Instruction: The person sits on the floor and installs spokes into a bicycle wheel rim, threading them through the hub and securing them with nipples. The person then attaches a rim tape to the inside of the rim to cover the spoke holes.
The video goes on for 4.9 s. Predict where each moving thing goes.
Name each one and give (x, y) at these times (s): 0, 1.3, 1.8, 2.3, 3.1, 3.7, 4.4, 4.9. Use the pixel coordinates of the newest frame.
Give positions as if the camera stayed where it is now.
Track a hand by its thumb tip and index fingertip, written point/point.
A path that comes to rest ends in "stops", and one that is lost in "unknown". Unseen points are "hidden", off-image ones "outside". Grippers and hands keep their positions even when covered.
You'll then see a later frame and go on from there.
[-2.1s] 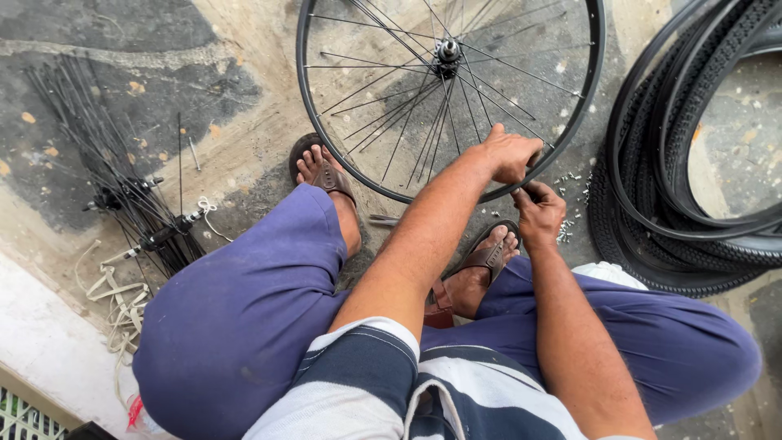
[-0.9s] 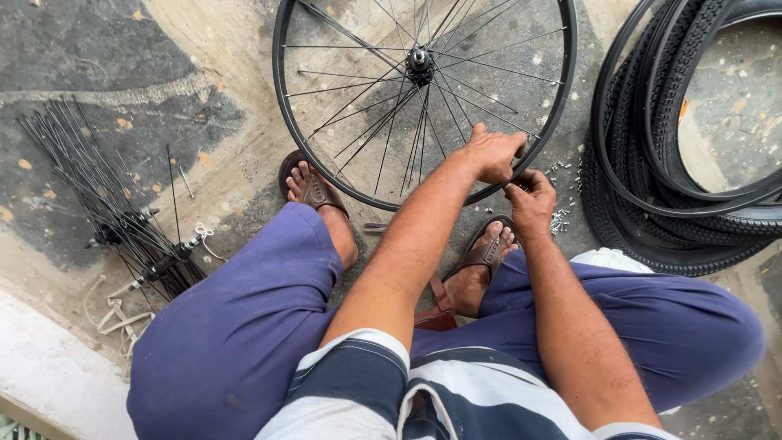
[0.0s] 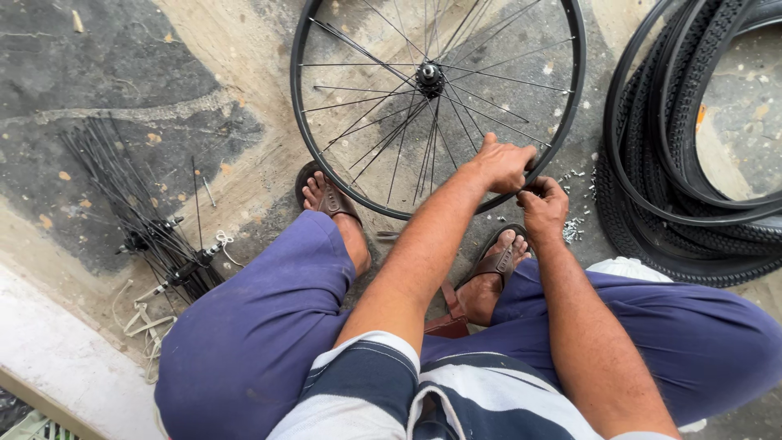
black spoked bicycle wheel: (431, 79) (432, 79) (444, 76) (485, 124) (466, 110) (462, 115) (457, 175) (450, 164)
left hand: (514, 181)/(529, 164) (517, 186)/(530, 167) (533, 185)/(534, 164) (507, 35)/(553, 6) (535, 93)/(544, 35) (607, 94)/(552, 31) (596, 93)/(501, 12) (601, 66)/(507, 23)
right hand: (522, 191)/(525, 183) (535, 182)/(537, 176) (595, 143)/(557, 169) (575, 158)/(567, 169) (432, 149)/(434, 140) (426, 151)/(434, 133) (489, 128)/(486, 136) (463, 135)/(452, 124)

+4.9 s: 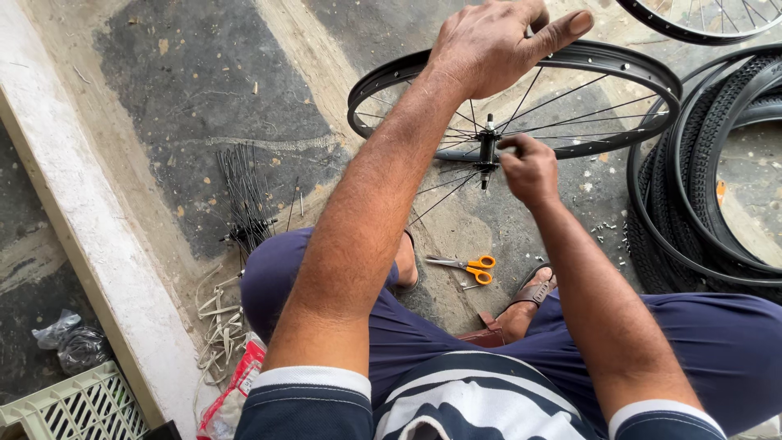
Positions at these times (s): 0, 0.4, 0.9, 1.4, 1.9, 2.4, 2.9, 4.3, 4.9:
black spoked bicycle wheel: (499, 122) (500, 121) (501, 104) (503, 123) (511, 100) (516, 74) (525, 140) (493, 149) (494, 148)
left hand: (576, 38)/(534, 48) (585, 26)/(544, 34) (566, 19)/(532, 15) (504, 118)/(498, 99) (480, 166)/(506, 122) (507, 117)/(522, 96) (517, 138)/(522, 118) (498, 185)/(475, 169) (487, 179)/(480, 170)
right hand: (507, 156)/(500, 149) (463, 178)/(467, 175) (503, 167)/(516, 159) (482, 158)/(488, 150) (493, 147)/(492, 136) (509, 133)/(516, 137) (564, 162)/(585, 166) (509, 168)/(515, 171) (490, 169)/(489, 167)

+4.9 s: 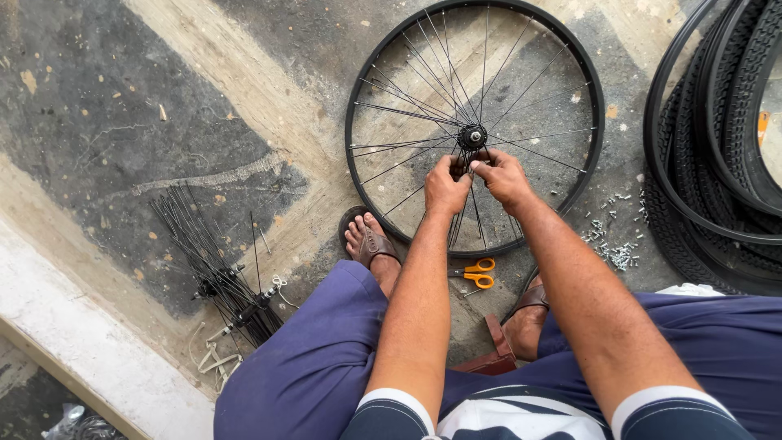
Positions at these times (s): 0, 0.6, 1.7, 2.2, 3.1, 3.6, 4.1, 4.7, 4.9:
left hand: (471, 174)/(460, 163) (465, 168)/(461, 166) (472, 179)/(457, 165) (463, 177)/(463, 170) (463, 177)/(447, 170) (487, 189)/(494, 195) (509, 199)/(493, 198) (511, 200)/(498, 202) (512, 201)/(499, 204)
right hand: (472, 164)/(471, 160) (472, 155)/(475, 159) (502, 171)/(523, 149) (478, 186)/(471, 198) (485, 213)/(487, 225) (485, 234)/(486, 240) (542, 220)/(559, 231) (565, 229)/(573, 237) (565, 229)/(573, 238)

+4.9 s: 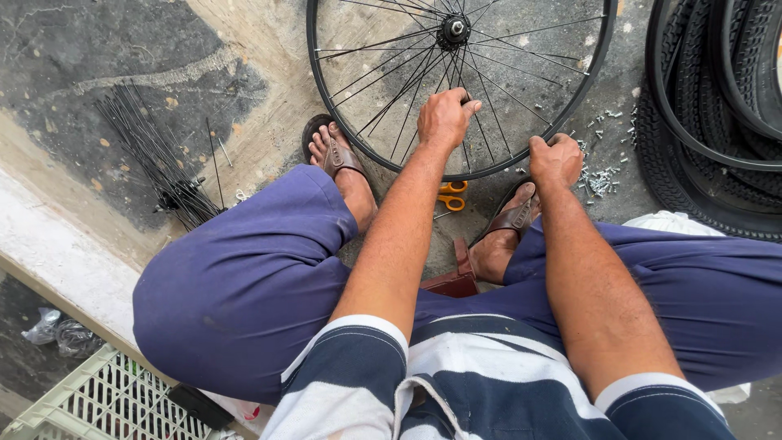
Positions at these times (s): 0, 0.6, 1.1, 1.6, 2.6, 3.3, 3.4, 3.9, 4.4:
black spoked bicycle wheel: (456, 32) (451, 19) outside outside outside outside outside (383, 35) (358, 38)
left hand: (481, 106)/(468, 111) (481, 110)/(460, 93) (524, 118)/(513, 111) (528, 74)/(520, 63) (497, 69)/(488, 59) (510, 69)/(498, 62) (521, 68)/(511, 65) (472, 75)/(493, 36) (469, 65)/(494, 45)
right hand: (537, 142)/(545, 153) (538, 126)/(550, 133) (562, 78)/(564, 88) (591, 103)/(588, 88) (550, 133)/(548, 117) (526, 114)/(551, 72) (535, 113)/(548, 70) (491, 69)/(495, 5) (492, 103)/(495, 29)

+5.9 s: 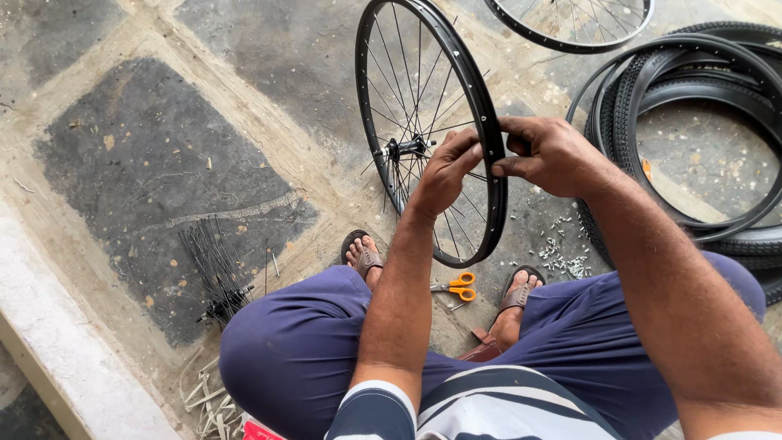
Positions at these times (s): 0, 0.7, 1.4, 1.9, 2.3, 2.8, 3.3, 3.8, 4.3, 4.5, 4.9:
black spoked bicycle wheel: (422, 141) (427, 148) (422, 145) (419, 157) (418, 161) (418, 162) (421, 159) (416, 155) (408, 160) stops
left hand: (482, 150)/(496, 146) (459, 148)/(454, 149) (467, 189)/(469, 191) (468, 179)/(463, 174) (467, 183)/(459, 176) (463, 184)/(458, 175) (468, 181)/(461, 173) (470, 174)/(468, 172) (480, 176)/(484, 169) (479, 176)/(484, 168) (474, 172)/(480, 164)
right hand: (497, 171)/(487, 128) (499, 177)/(492, 134) (495, 164)/(495, 145) (527, 235)/(522, 225) (523, 213)/(521, 208) (485, 200)/(485, 192) (487, 196)/(488, 188) (485, 174)/(485, 142) (492, 174)/(490, 160) (491, 169)/(491, 156) (434, 131)/(452, 106)

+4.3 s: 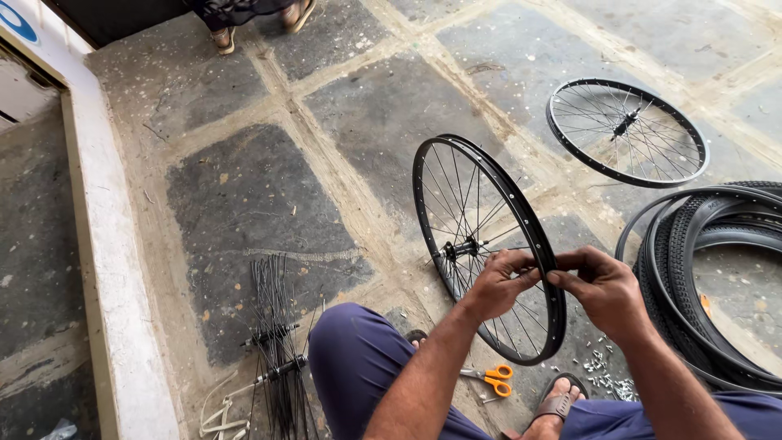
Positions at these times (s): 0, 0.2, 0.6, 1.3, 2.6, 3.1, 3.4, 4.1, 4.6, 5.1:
left hand: (543, 275)/(547, 270) (543, 275)/(547, 270) (537, 271)/(542, 266) (535, 279)/(540, 269) (535, 271)/(542, 255) (520, 258)/(521, 258) (451, 271)/(443, 271) (446, 268)/(444, 271) (461, 278)/(456, 273) (512, 287)/(488, 275)
right hand: (554, 276)/(553, 264) (553, 272)/(554, 261) (510, 229)/(527, 213) (510, 237)/(524, 223) (513, 225)/(528, 218) (507, 219)/(523, 222) (479, 206)/(499, 206) (487, 206)/(503, 203) (494, 197)/(513, 199) (515, 204)/(530, 203)

